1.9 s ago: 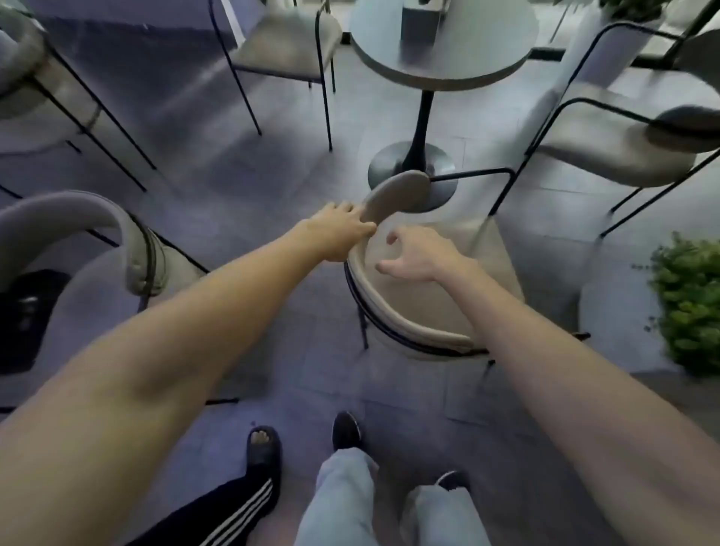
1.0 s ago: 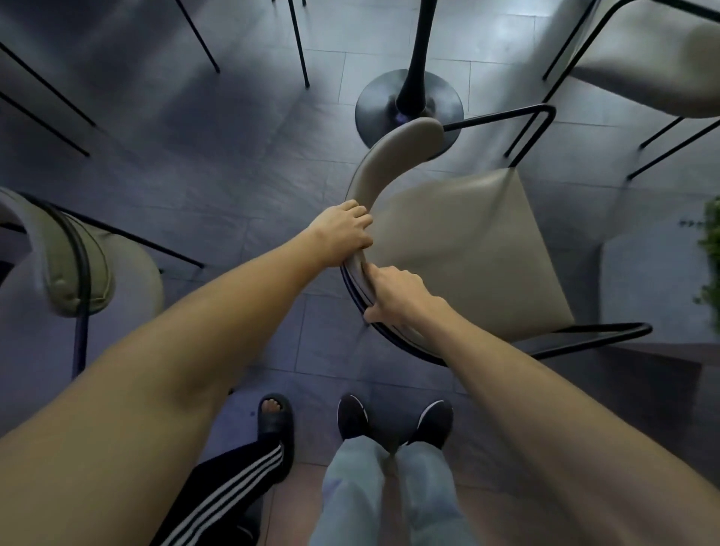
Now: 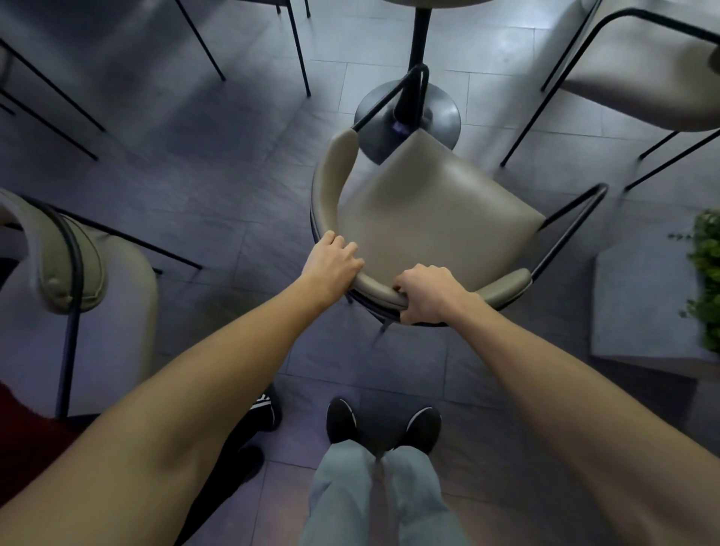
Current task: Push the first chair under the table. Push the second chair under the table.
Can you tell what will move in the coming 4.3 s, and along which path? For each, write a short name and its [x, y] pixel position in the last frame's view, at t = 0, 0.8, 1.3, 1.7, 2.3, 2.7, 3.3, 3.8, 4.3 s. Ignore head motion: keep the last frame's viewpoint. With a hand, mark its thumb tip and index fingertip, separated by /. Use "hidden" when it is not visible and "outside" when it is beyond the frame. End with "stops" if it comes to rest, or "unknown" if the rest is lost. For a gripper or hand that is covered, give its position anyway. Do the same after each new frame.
beige armchair with black metal frame: [428, 220] [415, 168] [400, 130] [400, 115] [404, 109] [402, 110] [501, 72] stops
left hand: [348, 274]/[350, 264] [371, 234]/[368, 227] [352, 169]/[360, 174] [344, 143]/[355, 146] [345, 130]/[357, 126] [339, 131]/[356, 119] [375, 135]/[370, 110] outside outside
right hand: [403, 317]/[406, 299] [448, 235]/[443, 231] [446, 175]/[429, 175] [447, 151]/[431, 151] [446, 136]/[427, 138] [444, 141]/[430, 133] [450, 122]/[443, 113] outside outside

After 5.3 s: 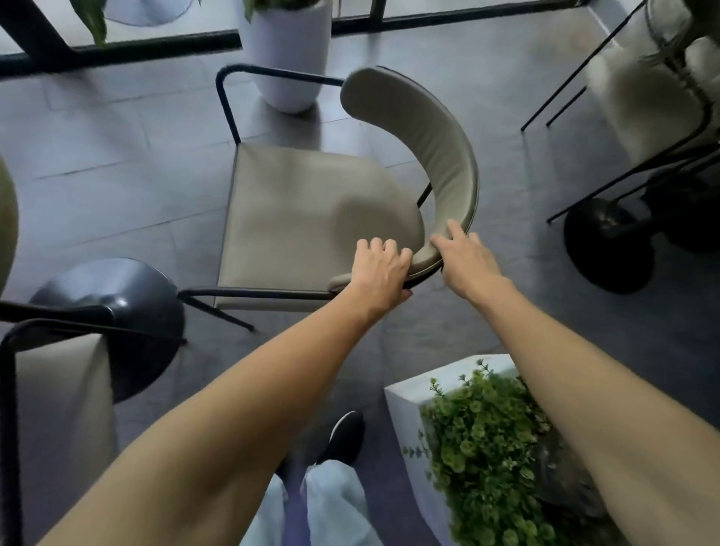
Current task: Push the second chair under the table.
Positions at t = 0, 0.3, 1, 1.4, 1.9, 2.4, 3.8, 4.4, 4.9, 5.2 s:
beige armchair with black metal frame: [332, 225] [328, 221] [284, 178] [271, 171] [261, 177] [260, 182] [192, 215] [157, 213] [134, 224] [128, 225]
left hand: [411, 287]/[397, 258] [404, 272]/[396, 252] [353, 196]/[344, 183] [369, 161]/[358, 150] [395, 141]/[378, 141] [388, 146]/[375, 146] [309, 136]/[301, 135] [269, 96]/[245, 96] [226, 97]/[213, 97] [214, 85]/[198, 85]
right hand: [455, 258]/[439, 245] [459, 238]/[437, 230] [399, 169]/[383, 165] [397, 108]/[382, 108] [397, 95]/[387, 105] [391, 98]/[378, 118] [292, 73]/[287, 98] [228, 43]/[232, 66] [190, 34]/[199, 57] [176, 36]/[185, 54]

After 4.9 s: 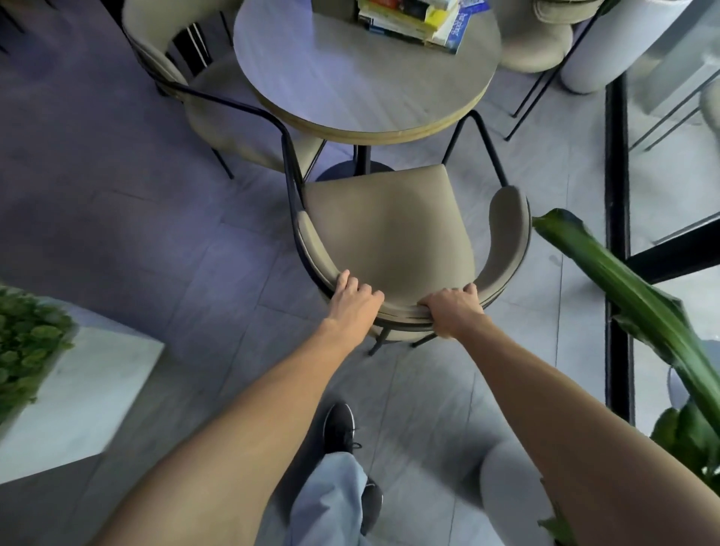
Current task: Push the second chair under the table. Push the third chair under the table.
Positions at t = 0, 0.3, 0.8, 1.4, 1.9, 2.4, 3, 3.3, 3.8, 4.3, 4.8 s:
beige armchair with black metal frame: [394, 239] [397, 235] [413, 238] stops
beige armchair with black metal frame: [531, 36] [531, 36] [531, 36] [531, 36] [531, 36] [531, 36] outside [511, 9] [498, 25] [471, 24] [451, 24]
left hand: [359, 308]/[368, 298] [367, 299]/[380, 291] [407, 237]/[397, 227] [594, 25]/[562, 29] outside outside outside outside outside outside outside
right hand: [445, 317]/[427, 316] [452, 306]/[437, 307] [471, 265]/[448, 247] [667, 66]/[634, 42] outside outside outside outside outside outside outside

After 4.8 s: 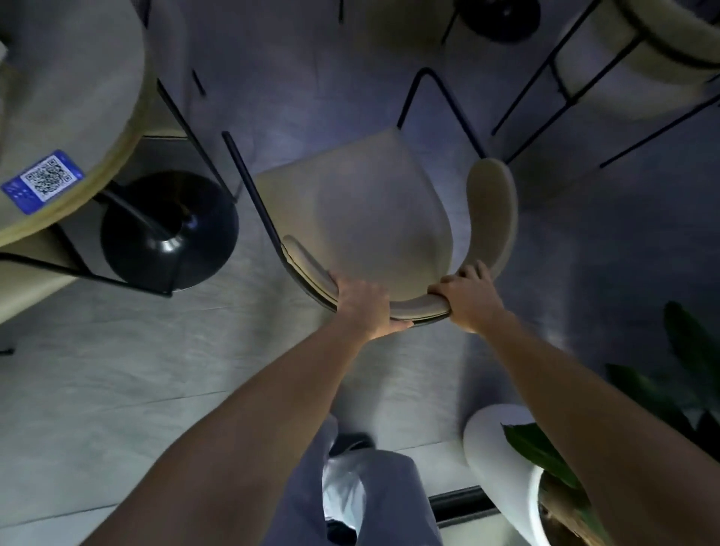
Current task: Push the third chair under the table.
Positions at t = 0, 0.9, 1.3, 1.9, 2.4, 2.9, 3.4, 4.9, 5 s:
beige armchair with black metal frame: [366, 220] [379, 161] [383, 157] [378, 200] [336, 226] [271, 247] [235, 243] [231, 245] [241, 239]
left hand: [410, 324]/[374, 301] [487, 204]/[443, 204] [506, 189]/[465, 196] [513, 223]/[482, 232] [436, 279]/[429, 276] [340, 320]/[334, 307] [282, 325]/[281, 316] [280, 330]/[275, 307] [274, 317]/[264, 294]
right hand: [447, 303]/[428, 293] [507, 176]/[482, 177] [511, 167]/[484, 173] [514, 182]/[498, 196] [461, 222]/[447, 236] [384, 257]/[373, 266] [349, 221]/[331, 233] [344, 206]/[327, 221] [336, 188]/[317, 205]

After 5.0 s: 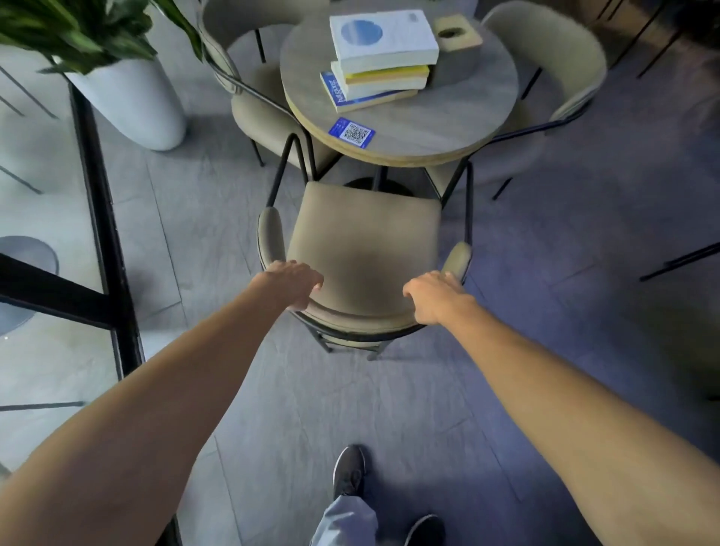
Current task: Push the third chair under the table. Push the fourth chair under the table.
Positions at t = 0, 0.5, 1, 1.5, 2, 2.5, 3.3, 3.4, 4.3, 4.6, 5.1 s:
beige armchair with black metal frame: [526, 118] [526, 118] [526, 118] [526, 118] [526, 118] [526, 118] [526, 118] [526, 118] [512, 101] [512, 103] [507, 107]
left hand: [302, 293]/[321, 282] [424, 231]/[430, 219] [583, 135]/[572, 134] [606, 38]/[592, 41] [605, 1]/[588, 8] outside/[552, 9] [597, 26]/[586, 47] [597, 38]/[588, 58] [606, 46]/[589, 75] stops
right hand: [427, 305]/[410, 297] [542, 235]/[516, 223] [686, 144]/[653, 136] [676, 37]/[658, 36] outside outside [579, 6]/[566, 20] [576, 18]/[564, 32] [577, 36]/[571, 49] [579, 36]/[574, 50] [584, 35]/[576, 47]

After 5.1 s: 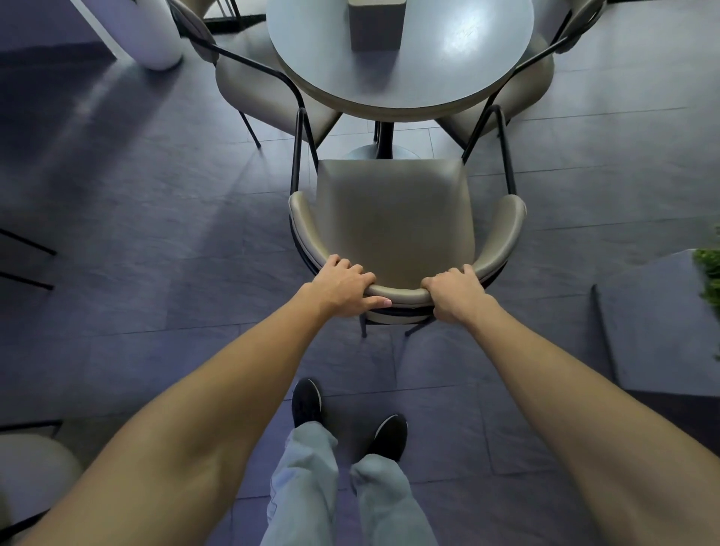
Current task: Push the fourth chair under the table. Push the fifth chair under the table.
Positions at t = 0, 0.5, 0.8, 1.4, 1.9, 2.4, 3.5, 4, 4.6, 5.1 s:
beige armchair with black metal frame: [396, 227] [423, 236] stops
beige armchair with black metal frame: [523, 84] [523, 84] [523, 84] [523, 84] [523, 84] [523, 84] [523, 84] [523, 84] [486, 56] [497, 54]
left hand: [388, 300]/[366, 284] [409, 249]/[400, 222] [519, 148]/[498, 129] [669, 11]/outside outside outside outside outside outside outside
right hand: [442, 300]/[430, 294] [487, 262]/[472, 239] [598, 188]/[588, 156] outside outside outside outside outside outside outside

